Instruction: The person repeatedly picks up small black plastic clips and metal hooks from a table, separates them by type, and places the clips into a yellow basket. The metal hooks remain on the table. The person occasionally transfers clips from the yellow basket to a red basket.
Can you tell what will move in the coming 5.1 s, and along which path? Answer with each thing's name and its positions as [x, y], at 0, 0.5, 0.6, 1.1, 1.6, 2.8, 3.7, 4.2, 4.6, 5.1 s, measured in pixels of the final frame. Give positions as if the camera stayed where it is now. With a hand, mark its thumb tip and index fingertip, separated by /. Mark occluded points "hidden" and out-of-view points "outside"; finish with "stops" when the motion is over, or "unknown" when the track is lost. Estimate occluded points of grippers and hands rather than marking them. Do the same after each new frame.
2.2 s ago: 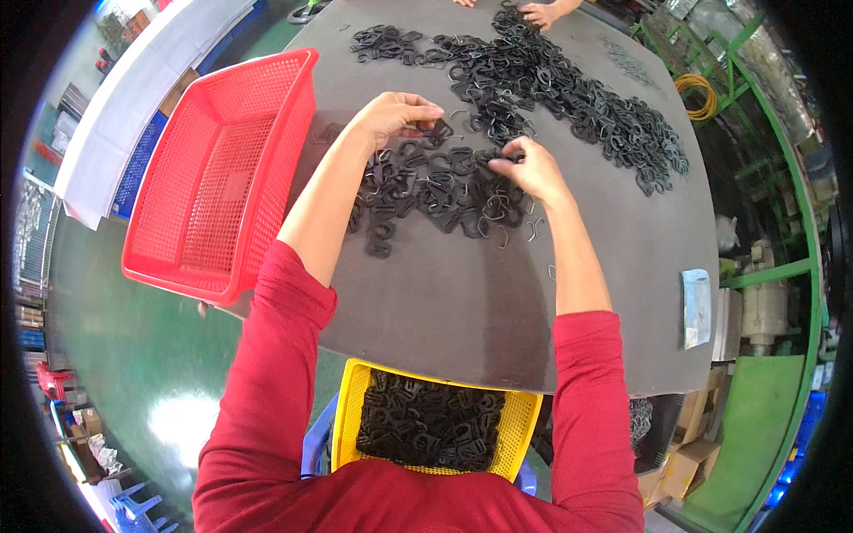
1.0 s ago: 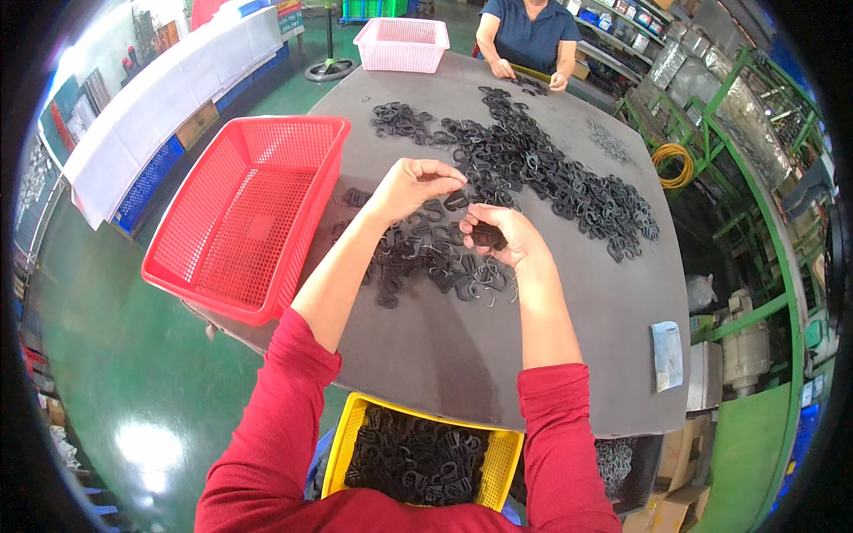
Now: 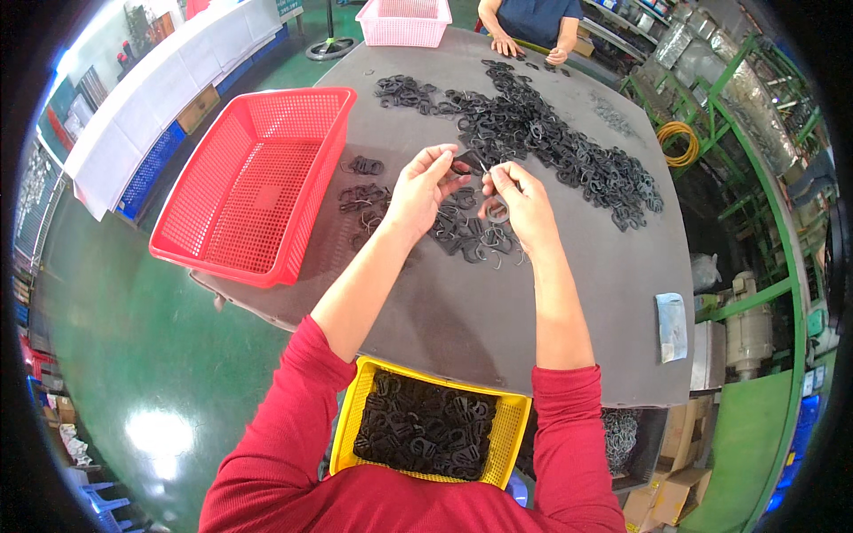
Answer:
handful of black clips: hidden hidden hidden hidden [499, 187] [476, 193] [497, 218] [495, 223] [528, 232] [568, 258]
left hand: [447, 153]/[454, 149] [462, 177]/[462, 152] [460, 178]/[460, 154] [475, 199]/[485, 172] [438, 153]/[430, 151] [439, 189]/[424, 174] [472, 232]/[467, 213] [452, 196]/[447, 193] [469, 203]/[463, 203] [514, 242]/[503, 224]
right hand: [494, 170]/[486, 184] [483, 207]/[488, 203] [483, 214]/[486, 207] [482, 229]/[482, 223] [497, 197]/[498, 179] [473, 193]/[485, 191] [494, 222]/[501, 209] [494, 234]/[502, 218] [524, 235]/[527, 224] [571, 242]/[564, 243]

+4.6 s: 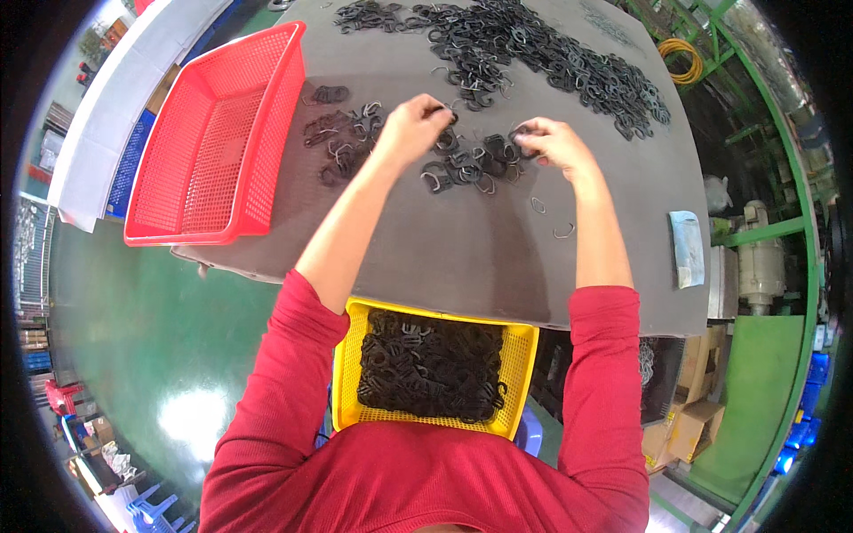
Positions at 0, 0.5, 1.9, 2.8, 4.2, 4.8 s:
handful of black clips: [524, 141] [572, 169] [475, 156] [579, 160] [465, 342] hidden
left hand: [449, 113]/[444, 114] [509, 154]/[495, 135] [446, 119]/[452, 112] [464, 175]/[454, 152] [449, 167]/[442, 149] [437, 150]/[432, 118]
right hand: [519, 145]/[522, 133] [573, 150]/[566, 152] [473, 169]/[491, 151] [581, 148]/[578, 152] [452, 354]/[454, 329] [463, 307]/[468, 291]

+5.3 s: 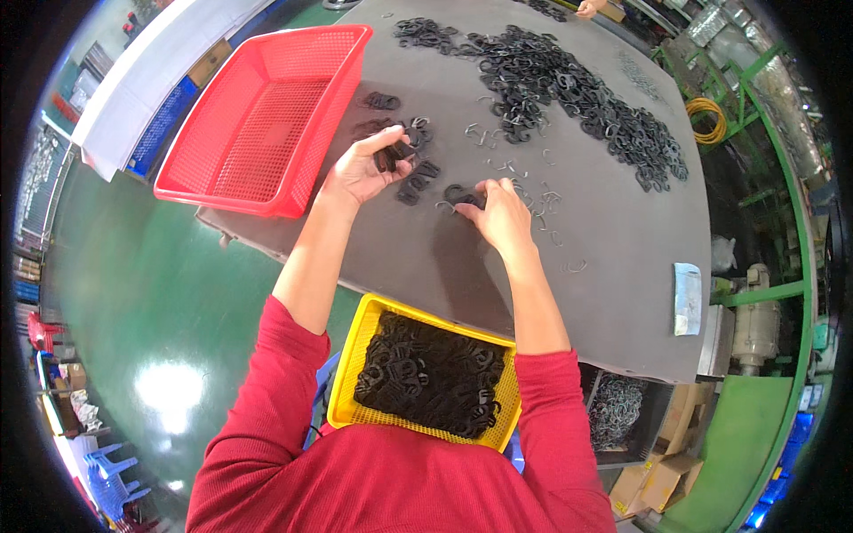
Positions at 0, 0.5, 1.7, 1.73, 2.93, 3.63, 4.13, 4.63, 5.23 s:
left hand: [398, 129]/[403, 134] [432, 188]/[410, 169] [419, 160]/[416, 141] [424, 167]/[422, 149] [433, 171]/[420, 151] [458, 253]/[456, 237] [435, 156]/[440, 145] [418, 182]/[400, 163] [409, 176]/[396, 157]
right hand: [469, 207]/[484, 196] [472, 202]/[473, 201] [384, 116]/[385, 98] [389, 119]/[389, 102] [502, 149]/[503, 152] [490, 273]/[488, 258] [497, 152]/[496, 150] [496, 191]/[511, 194] [524, 185]/[534, 187]

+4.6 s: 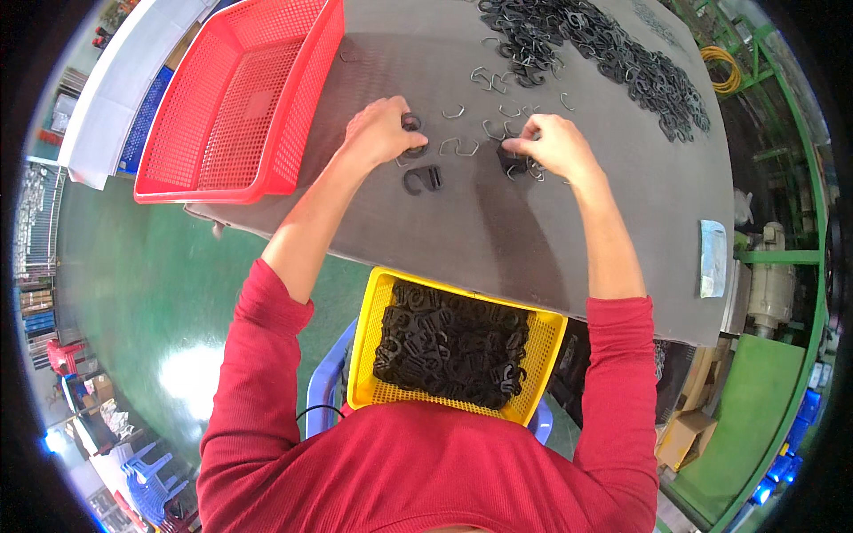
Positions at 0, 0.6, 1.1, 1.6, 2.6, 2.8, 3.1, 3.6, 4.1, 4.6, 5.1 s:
yellow plastic basket: [453, 346] [453, 346] [453, 346] [453, 346] [453, 346] [453, 346] [453, 346] [453, 346] [453, 346] [453, 346] [414, 397]
bunch of metal hooks: [507, 136] [507, 136] [507, 136] [507, 136] [507, 136] [534, 137] [510, 146] [643, 229] [663, 375] hidden hidden
left hand: [424, 135]/[402, 115] [414, 129]/[396, 109] [448, 163]/[443, 146] [437, 182]/[433, 158] [416, 107]/[405, 78] [502, 122]/[497, 92] [423, 73]/[434, 61] [352, 97]/[363, 81] [380, 134]/[391, 126] [346, 307]/[337, 278] [307, 407]/[316, 341]
right hand: [514, 140]/[531, 143] [545, 134]/[557, 135] [578, 179]/[588, 181] [613, 182]/[629, 165] [581, 182]/[603, 159] [549, 164]/[579, 144] [480, 167]/[488, 132] [625, 218]/[633, 199] [667, 353]/[676, 345] [626, 340]/[646, 328] [594, 428]/[613, 348]

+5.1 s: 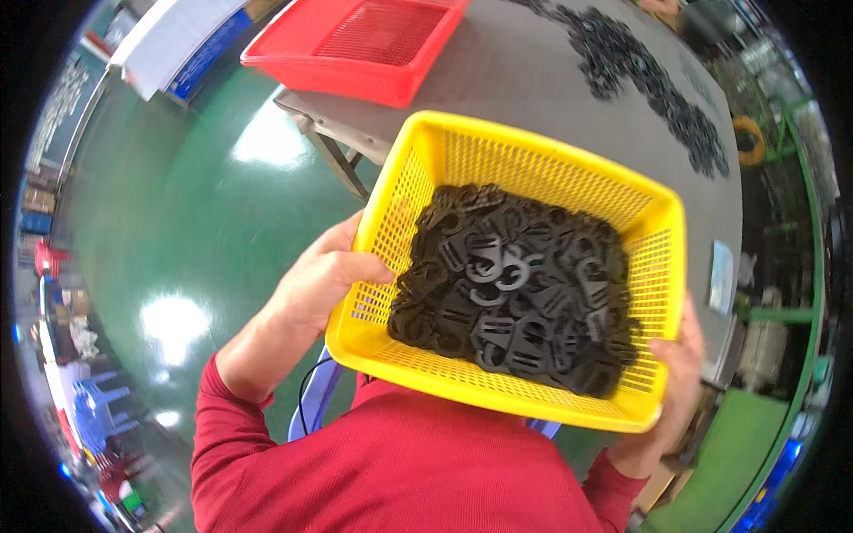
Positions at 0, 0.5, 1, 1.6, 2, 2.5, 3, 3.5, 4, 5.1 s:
yellow plastic basket: [509, 277] outside outside outside outside [739, 172] [721, 212] [701, 190] [655, 135] [566, 23]
large pile of black clips and hooks: [640, 73] [640, 73] [640, 73] [640, 73] [640, 73] [640, 73] [640, 73] [644, 85] [660, 101] [639, 81]
small pile of black clips: outside outside outside outside outside outside outside [620, 29] hidden hidden
left hand: [389, 270]/[417, 210] outside [356, 53]/[350, 51] [343, 23]/[333, 27] outside outside outside [612, 48]/[611, 32] [620, 77]/[619, 80] outside
right hand: [655, 340]/[664, 274] outside outside outside outside [804, 165]/[793, 139] [775, 174]/[760, 162] [733, 169]/[718, 155] [734, 152]/[731, 149] [697, 105]/[697, 105]

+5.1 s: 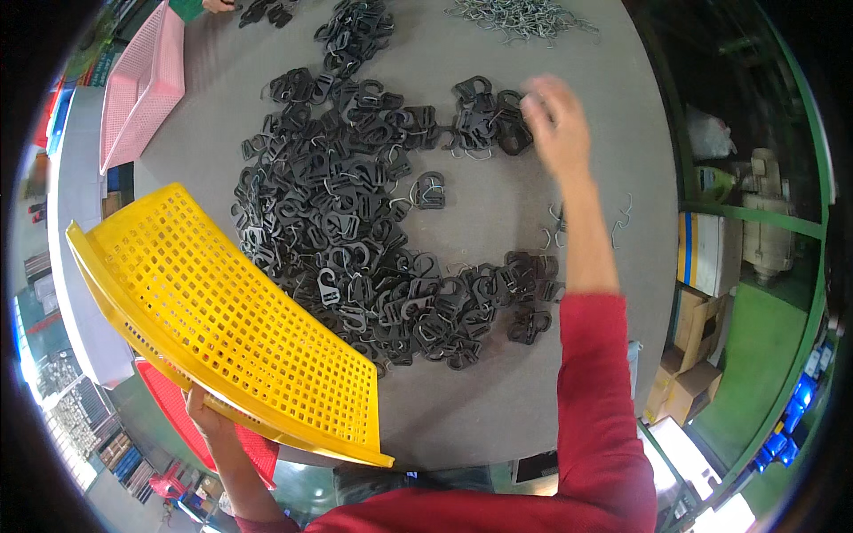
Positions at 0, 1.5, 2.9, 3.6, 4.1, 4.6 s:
yellow plastic basket: [233, 333] [251, 443] [407, 466] stops
large pile of black clips and hooks: [367, 233] [367, 356] [336, 415] stops
bunch of black clips: hidden hidden hidden [359, 444] [365, 446] [406, 493]
left hand: [200, 379]/[198, 355] [141, 434]/[139, 404] [343, 474]/[328, 475] [309, 432]/[293, 428] [368, 453]/[359, 450] [406, 488]/[410, 487]
right hand: [520, 113]/[525, 100] [375, 381]/[371, 347] [446, 472]/[459, 470] [382, 422]/[373, 420] [400, 439]/[392, 436] [415, 418]/[418, 409]

